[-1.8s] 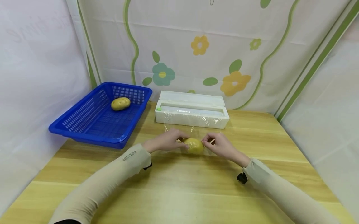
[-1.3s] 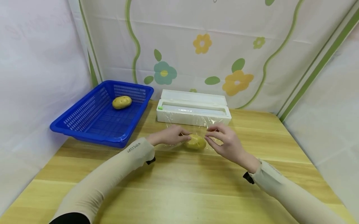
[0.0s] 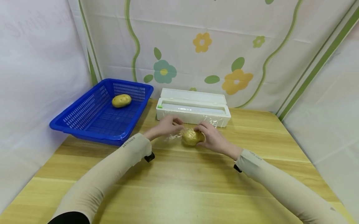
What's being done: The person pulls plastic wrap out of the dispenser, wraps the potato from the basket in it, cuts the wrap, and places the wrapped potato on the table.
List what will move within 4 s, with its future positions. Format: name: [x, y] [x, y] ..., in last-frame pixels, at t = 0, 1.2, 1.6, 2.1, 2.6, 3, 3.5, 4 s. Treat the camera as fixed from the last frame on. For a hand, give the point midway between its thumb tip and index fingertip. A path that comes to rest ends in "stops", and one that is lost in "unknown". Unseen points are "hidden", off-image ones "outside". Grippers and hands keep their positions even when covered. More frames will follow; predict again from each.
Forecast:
yellow potato: [192, 138] [194, 133] [194, 133] [192, 131] [192, 130] [191, 127] [193, 124] [194, 124]
clear plastic wrap sheet: [191, 131] [194, 128] [194, 127] [193, 126] [192, 126] [191, 124] [193, 122] [194, 122]
left hand: [183, 125] [192, 137] [193, 134] [190, 133] [191, 131] [187, 127] [189, 126] [191, 125]
right hand: [196, 139] [197, 136] [199, 135] [197, 137] [196, 132] [194, 130] [197, 125] [198, 124]

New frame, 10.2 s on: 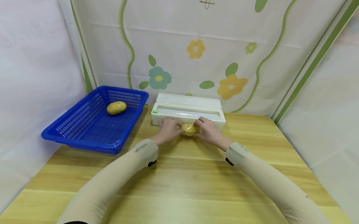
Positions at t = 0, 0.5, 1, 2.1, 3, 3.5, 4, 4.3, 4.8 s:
clear plastic wrap sheet: [188, 127] [182, 129] [182, 129] [173, 130] stops
left hand: [183, 129] [164, 112] [159, 112] [154, 112] [156, 113] stops
right hand: [195, 132] [194, 133] [194, 133] [166, 106] [158, 110] [154, 113] [157, 114] stops

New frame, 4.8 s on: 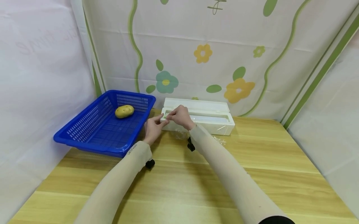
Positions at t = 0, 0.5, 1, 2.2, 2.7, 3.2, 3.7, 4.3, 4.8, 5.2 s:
clear plastic wrap sheet: [181, 134] [181, 134] [181, 134] [181, 134] [181, 134] [181, 134] [181, 134] [204, 134] stops
small green slide cutter: [167, 118] [170, 118] [171, 118] [233, 122] stops
left hand: [165, 117] [166, 117] [168, 118] [169, 119] [170, 119] [170, 118] [168, 119] [173, 124] [179, 126] [177, 122]
right hand: [166, 117] [171, 118] [171, 118] [232, 123] [236, 123] [235, 124] [234, 129] [226, 129] [227, 130] [230, 128]

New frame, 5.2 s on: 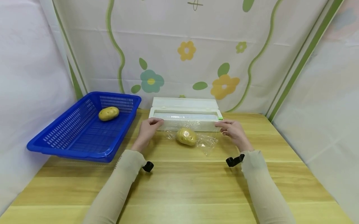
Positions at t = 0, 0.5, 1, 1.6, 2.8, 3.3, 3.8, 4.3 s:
left hand: [163, 121] [162, 120] [162, 121] [162, 125] [170, 135] [171, 137] [172, 133] [177, 130]
right hand: [216, 124] [214, 126] [213, 127] [206, 144] [209, 148] [207, 147] [207, 145] [202, 132]

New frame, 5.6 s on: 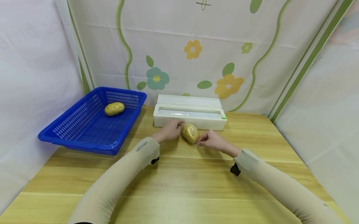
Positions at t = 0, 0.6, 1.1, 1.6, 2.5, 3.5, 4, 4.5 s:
left hand: [183, 128] [185, 126] [188, 144] [192, 146] [190, 138] [185, 137] [187, 133] [187, 133]
right hand: [198, 145] [202, 155] [197, 149] [197, 145] [195, 142] [193, 135] stops

